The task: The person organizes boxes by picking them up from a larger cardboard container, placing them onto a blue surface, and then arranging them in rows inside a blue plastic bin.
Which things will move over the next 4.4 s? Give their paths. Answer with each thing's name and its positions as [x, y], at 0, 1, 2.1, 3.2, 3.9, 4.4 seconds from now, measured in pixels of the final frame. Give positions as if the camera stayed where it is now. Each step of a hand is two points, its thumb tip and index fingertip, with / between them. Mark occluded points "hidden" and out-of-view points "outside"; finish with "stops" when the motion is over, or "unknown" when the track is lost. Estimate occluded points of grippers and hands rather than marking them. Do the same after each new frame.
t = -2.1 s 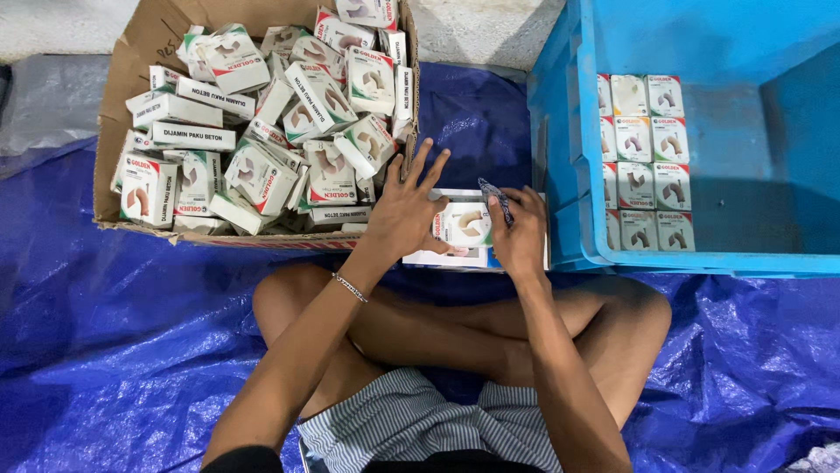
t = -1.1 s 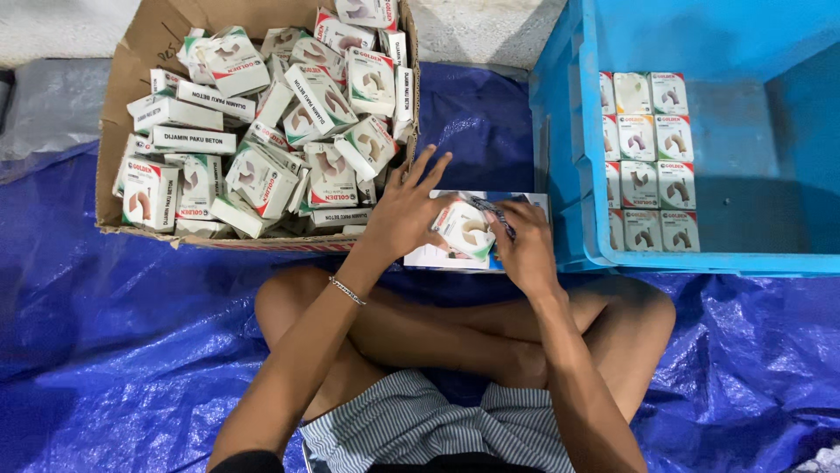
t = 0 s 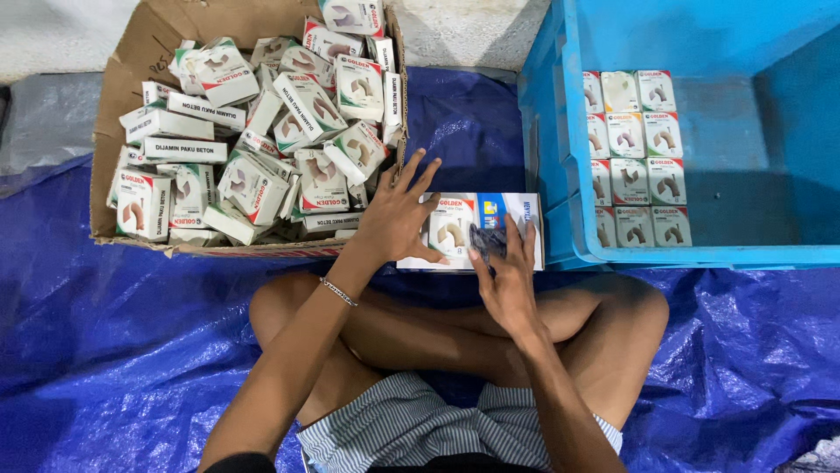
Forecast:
dark blue patterned cloth: [488, 242] [488, 254] [491, 241] [482, 241] [472, 245] [465, 219]
right hand: [471, 250]/[479, 255] [473, 269]/[473, 288] [468, 255]/[477, 272] [464, 271]/[461, 250] [455, 274]/[452, 255] [436, 239]/[436, 220]

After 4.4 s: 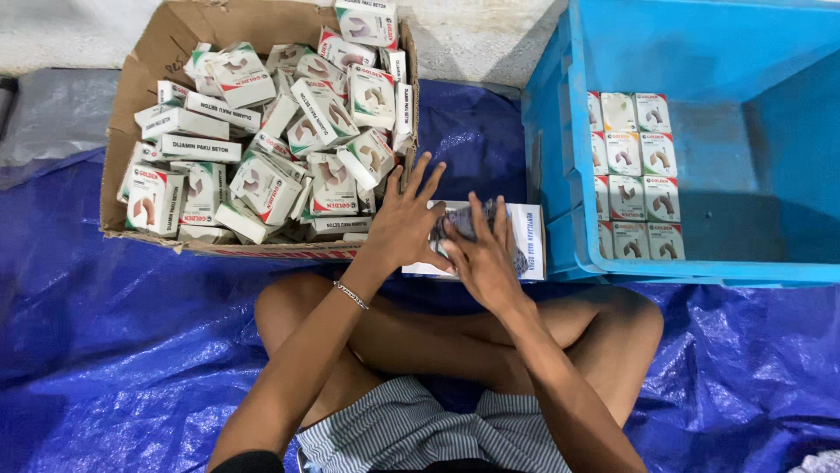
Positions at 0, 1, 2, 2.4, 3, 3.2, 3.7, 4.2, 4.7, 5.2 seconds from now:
small white Golden product box: [455, 236] [455, 241] [465, 232] [471, 228] [471, 228] [470, 231] [475, 225] [466, 230] stops
dark blue patterned cloth: [470, 227] [488, 231] [500, 221] [511, 219] [509, 223] [483, 236] [515, 218] [512, 223] [475, 236] [469, 242]
left hand: [452, 273]/[440, 208] [452, 259]/[442, 206] [470, 236]/[461, 219] [479, 235]/[468, 219] [480, 234]/[469, 222] [473, 231]/[467, 227] [478, 235]/[463, 220] [460, 243]/[451, 225] [467, 235]/[451, 192] [465, 235]/[452, 214]
right hand: [442, 245]/[442, 227] [486, 245]/[482, 217] [471, 251]/[473, 225] [498, 235]/[497, 212] [493, 241]/[494, 217] [458, 262]/[457, 238] [504, 232]/[505, 206] [496, 236]/[501, 213] [454, 261]/[454, 238] [445, 266]/[445, 243]

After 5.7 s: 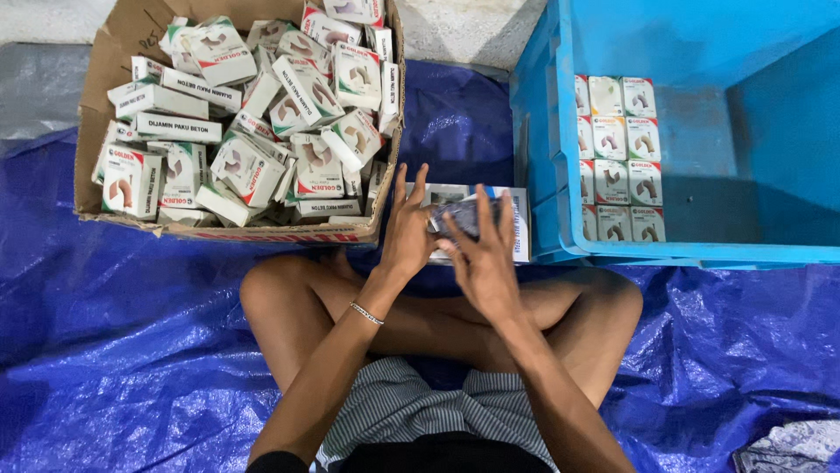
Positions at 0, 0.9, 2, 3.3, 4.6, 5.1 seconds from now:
dark blue patterned cloth: [465, 217] [496, 215] [464, 211] [489, 193] [505, 210] [475, 209]
left hand: [454, 227]/[438, 212] [465, 210]/[450, 198] [448, 231]/[433, 197] [446, 225]/[427, 210] [453, 239]/[432, 192] [453, 247]/[436, 203]
right hand: [441, 242]/[443, 218] [509, 208]/[505, 184] [444, 235]/[442, 210] [471, 212]/[473, 186] [501, 219]/[502, 198] [450, 230]/[451, 210]

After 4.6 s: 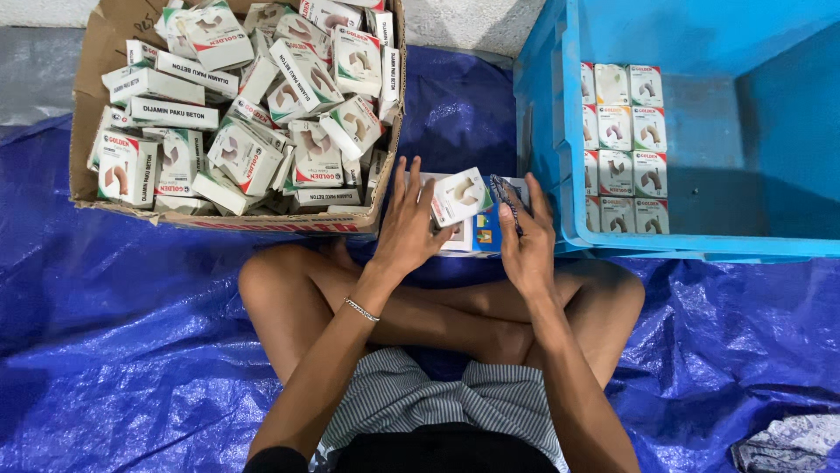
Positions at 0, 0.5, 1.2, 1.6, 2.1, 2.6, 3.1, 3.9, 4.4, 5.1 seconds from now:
dark blue patterned cloth: [507, 200] [476, 198] [482, 200] [492, 213] [474, 215] [493, 200] [501, 200] [502, 199] [495, 217] [481, 225]
right hand: [503, 209]/[504, 187] [451, 220]/[452, 200] [445, 212]/[452, 192] [467, 230]/[470, 207] [448, 239]/[451, 221] [452, 212]/[462, 188] [475, 210]/[487, 186] [470, 203]/[483, 182] [464, 235]/[471, 213] [453, 239]/[460, 217]

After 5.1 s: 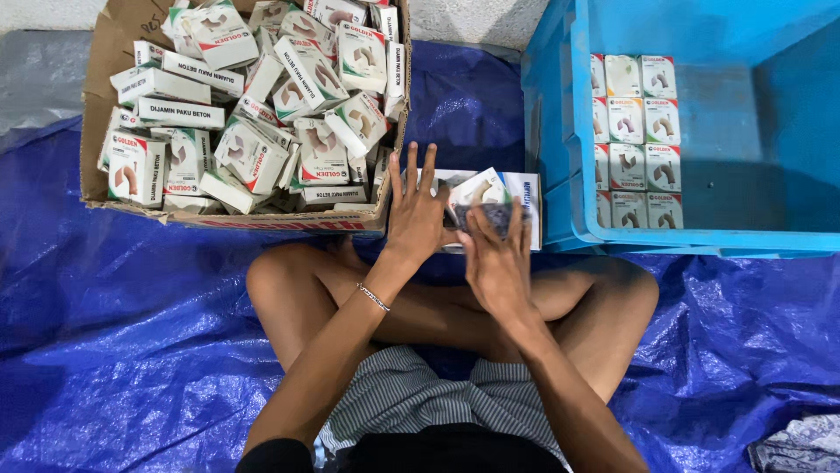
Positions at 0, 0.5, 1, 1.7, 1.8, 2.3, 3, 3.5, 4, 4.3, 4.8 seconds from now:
small white Golden product box: [478, 198] [475, 197] [471, 201] [471, 199] [472, 199] [474, 197] [477, 202] [467, 208] [469, 207] [461, 206] [455, 209]
dark blue patterned cloth: [490, 221] [488, 206] [506, 191] [516, 193] [509, 192] [522, 203] [514, 206] [513, 229] [504, 224] [496, 245] [480, 220]
left hand: [466, 231]/[446, 189] [459, 219]/[447, 190] [464, 225]/[447, 191] [471, 231]/[447, 184] [466, 227]/[448, 184] [475, 231]/[447, 185] [468, 235]/[446, 186] [460, 221]/[432, 180] [480, 249]/[451, 183] [466, 249]/[445, 181] [462, 247]/[446, 183]
right hand: [461, 235]/[469, 212] [450, 214]/[456, 195] [469, 197]/[477, 174] [473, 202]/[491, 175] [465, 203]/[481, 175] [484, 216]/[496, 192] [498, 210]/[504, 193] [517, 221]/[515, 217] [506, 208]/[508, 201] [490, 219]/[490, 215] [469, 176]/[467, 175]

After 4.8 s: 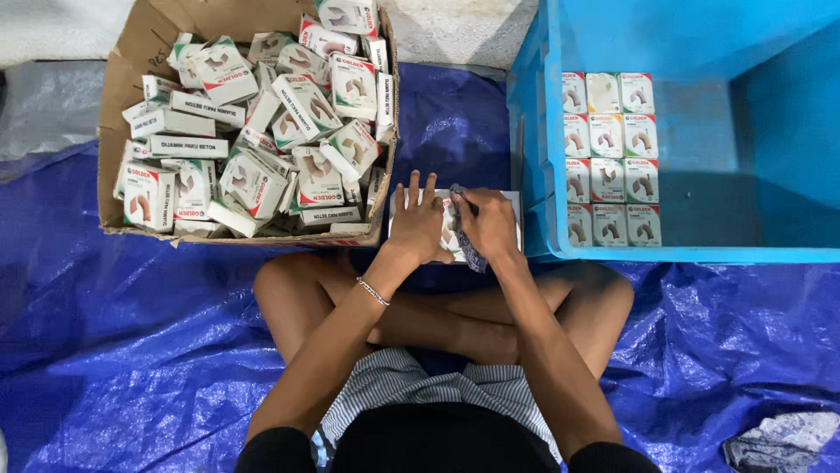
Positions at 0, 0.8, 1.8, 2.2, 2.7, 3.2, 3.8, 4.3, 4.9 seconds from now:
small white Golden product box: [444, 226] [449, 227] [443, 187] [465, 187] [549, 153] [617, 109] [595, 84] [582, 86] [575, 83]
dark blue patterned cloth: [469, 234] [486, 274] [460, 253] [451, 249] stops
left hand: [451, 262]/[436, 201] [449, 263]/[435, 202] [439, 231]/[424, 155] [454, 231]/[452, 152] [531, 204]/[548, 108] [585, 156]/[611, 76] [601, 129]/[597, 92] [598, 119]/[581, 119] [581, 138]/[569, 112]
right hand: [455, 197]/[454, 196] [472, 236]/[473, 238] [437, 234]/[451, 206] [471, 238]/[499, 155] [563, 206]/[584, 107] [616, 154]/[633, 75] [600, 115]/[604, 72] [585, 111]/[590, 70] [586, 92]/[588, 98]

